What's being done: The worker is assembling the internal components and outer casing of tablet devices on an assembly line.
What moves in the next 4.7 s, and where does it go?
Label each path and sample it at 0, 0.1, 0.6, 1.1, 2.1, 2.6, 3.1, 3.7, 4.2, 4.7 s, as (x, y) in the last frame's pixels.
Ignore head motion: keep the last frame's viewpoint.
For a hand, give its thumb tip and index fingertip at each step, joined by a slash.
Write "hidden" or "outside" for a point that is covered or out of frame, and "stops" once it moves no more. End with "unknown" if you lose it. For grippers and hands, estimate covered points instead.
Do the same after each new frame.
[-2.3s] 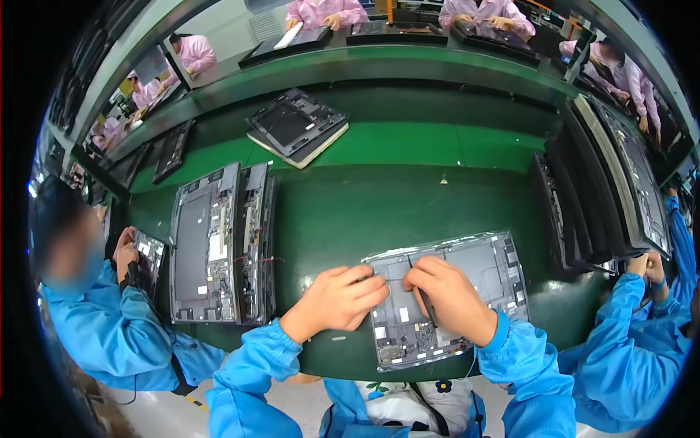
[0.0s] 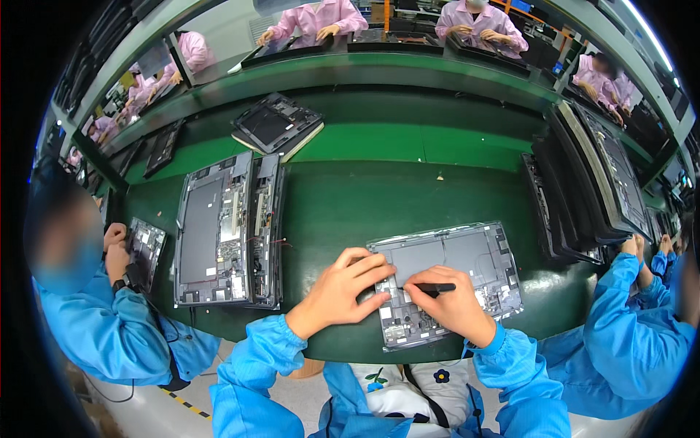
black pen-shaped tool: (431, 288) (433, 291) (441, 288) (416, 252) (419, 256) (420, 255) (422, 253) (421, 258) (427, 283) (443, 277)
left hand: (385, 298)/(391, 273) (385, 306)/(396, 277) (384, 313)/(399, 288) (384, 314)/(399, 288) (385, 316)/(399, 290) (386, 314)/(400, 289) (384, 315)/(400, 289) (379, 287)/(388, 266) (380, 286)/(389, 265) (383, 306)/(399, 285)
right hand: (408, 289)/(411, 286) (409, 291)/(412, 286) (414, 290)/(415, 287) (397, 258)/(395, 253) (397, 262)/(396, 257) (398, 261)/(396, 256) (402, 261)/(402, 257) (404, 260)/(404, 257) (408, 283)/(409, 280) (415, 278)/(416, 275)

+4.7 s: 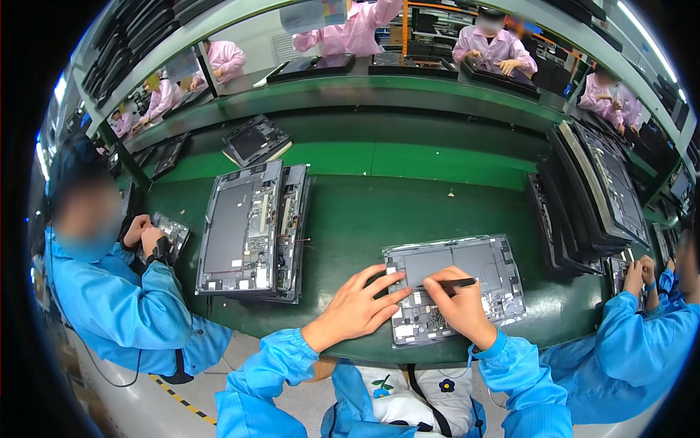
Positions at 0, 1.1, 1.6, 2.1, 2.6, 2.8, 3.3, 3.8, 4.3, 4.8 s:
open gray tablet chassis: (455, 289) (453, 289) (453, 290) (454, 291) (453, 289) (453, 289) (453, 291) (453, 291) (404, 162) (363, 133)
black pen-shaped tool: (451, 284) (440, 299) (439, 304) (437, 307) (439, 304) (450, 301) (458, 309) (483, 312) hidden hidden
left hand: (393, 310)/(409, 291) (394, 316)/(407, 295) (394, 313)/(409, 294) (393, 313)/(410, 294) (395, 327)/(409, 303) (396, 328)/(409, 304) (392, 327)/(407, 305) (441, 245)/(430, 235) (384, 157)/(375, 166) (498, 84)/(474, 64)
right hand: (425, 284)/(426, 281) (418, 301)/(418, 297) (418, 302)/(418, 297) (418, 302)/(419, 299) (419, 306)/(420, 305) (430, 302)/(431, 301) (442, 304)/(443, 304) (458, 304)/(458, 303) (501, 283)/(499, 285) (488, 291)/(489, 294)

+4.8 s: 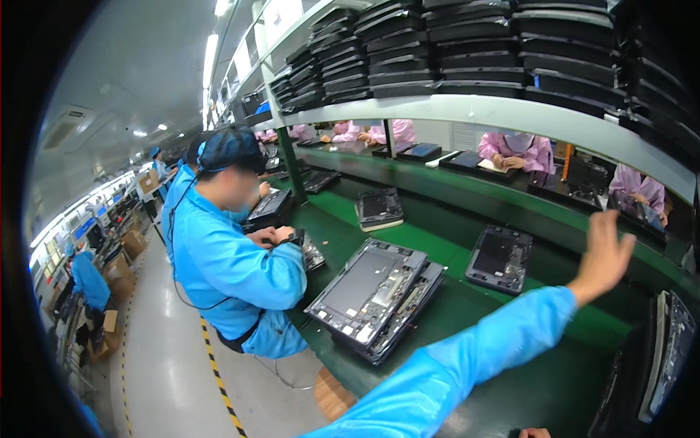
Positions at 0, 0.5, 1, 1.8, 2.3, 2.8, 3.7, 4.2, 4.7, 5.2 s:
open gray tablet chassis: (669, 356) hidden hidden (468, 405) (488, 411) (488, 414) (488, 416) (498, 401) (491, 380) (492, 390)
black pen-shaped tool: hidden hidden outside outside (490, 435) outside outside hidden hidden hidden
left hand: (623, 241)/(609, 215) (678, 317)/(671, 291) (669, 312)/(659, 287) (406, 394)/(409, 380) (442, 422)/(449, 403) (447, 420)/(451, 413) (417, 420)/(427, 420) (427, 428)/(437, 422) outside/(470, 437) (437, 421)/(444, 417)
right hand: (525, 433)/(524, 436) (522, 436)/(521, 434) (520, 434)/(521, 434) (567, 425)/(563, 419) (474, 428)/(477, 420) (460, 432)/(463, 423) (469, 430)/(473, 425) (479, 431)/(484, 429) (490, 419)/(494, 418) (486, 425)/(489, 423)

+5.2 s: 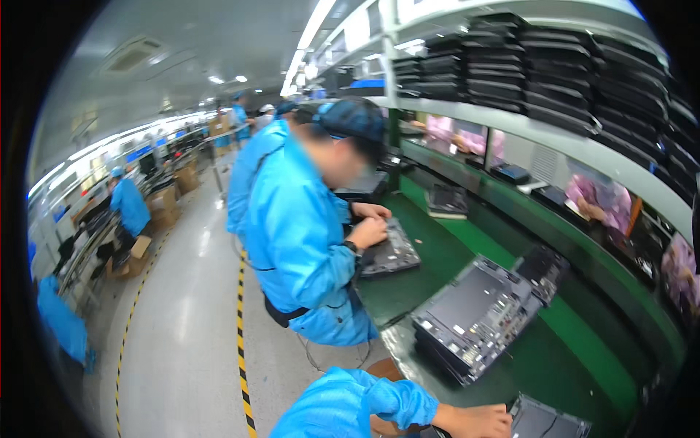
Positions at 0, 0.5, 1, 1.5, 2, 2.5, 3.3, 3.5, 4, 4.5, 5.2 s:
open gray tablet chassis: (549, 423) (547, 432) (540, 433) (543, 433) (544, 431) (547, 429) (548, 429) (548, 428) (546, 430) stops
black pen-shaped tool: hidden (526, 429) (529, 425) (540, 410) (539, 411) (542, 413) (531, 424) (519, 436) outside stops
left hand: outside (496, 420)/(507, 408) (482, 422)/(499, 417) (490, 416)/(505, 413) (491, 416)/(502, 414) (498, 416)/(507, 413) (499, 415)/(510, 413) (502, 415)/(512, 412) outside/(515, 420) outside/(509, 426) (486, 435)/(507, 427)
right hand: outside (518, 422)/(531, 407) (526, 426)/(533, 406) (528, 406)/(530, 396) (522, 412)/(524, 406) (525, 413)/(526, 408) (520, 418)/(523, 414) (515, 425)/(518, 422) outside/(512, 435) stops

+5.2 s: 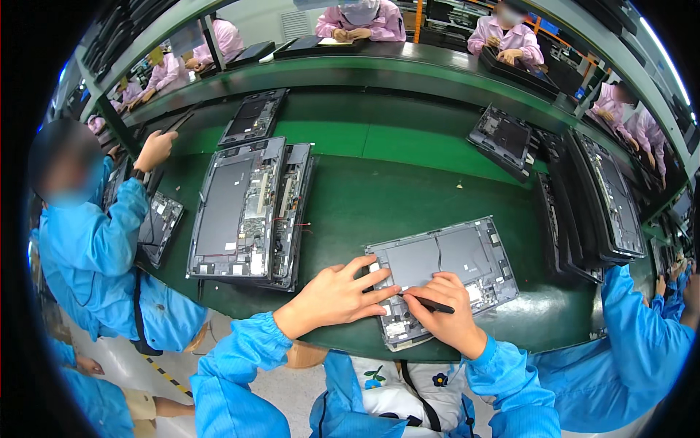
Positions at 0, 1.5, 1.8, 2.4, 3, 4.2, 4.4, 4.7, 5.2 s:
open gray tablet chassis: (442, 280) (453, 289) (475, 288) (373, 105) (382, 100) stops
open gray tablet chassis: (501, 137) (501, 137) (501, 137) (501, 137) (476, 129) (470, 219) (464, 258) (464, 269) (472, 245)
black pen-shaped tool: (431, 303) (460, 311) (485, 308) (482, 270) (471, 272) (520, 244) (527, 240) (527, 244) (509, 237)
left hand: (384, 312)/(396, 289) (414, 246)/(401, 234) (429, 266)/(418, 267) (341, 118)/(343, 123) (462, 147)/(437, 142) (461, 280)/(444, 252) (492, 339)/(494, 292) (423, 326)/(409, 283) (420, 278)/(420, 255)
right hand: (409, 298)/(410, 294) (440, 300)/(441, 301) (458, 293)/(459, 293) (468, 262)/(468, 262) (465, 263)/(467, 264) (504, 239)/(497, 237) (517, 230)/(508, 227) (514, 230)/(507, 221) (488, 225)/(481, 215)

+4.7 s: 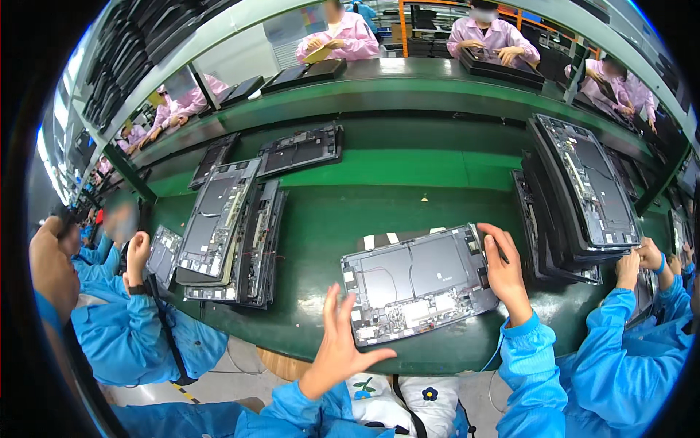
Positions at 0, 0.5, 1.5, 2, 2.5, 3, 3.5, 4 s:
open gray tablet chassis: (419, 285) (416, 263) (423, 260) stops
black pen-shaped tool: (500, 251) (474, 246) (430, 281) (430, 280) (430, 287) (408, 251) (399, 243) (405, 229)
left hand: (389, 341)/(363, 301) (384, 295)/(380, 273) (394, 276)/(394, 269) (363, 309)/(368, 292) (364, 300)/(368, 288) (365, 276)/(365, 259) (365, 275)/(368, 258) (367, 266)/(369, 255)
right hand: (483, 238)/(476, 229) (450, 236)/(443, 227) (412, 283)/(416, 278) (413, 281)/(415, 278) (413, 284)/(415, 281) (397, 249)/(392, 241) (395, 246)/(385, 233) (390, 230)/(382, 217)

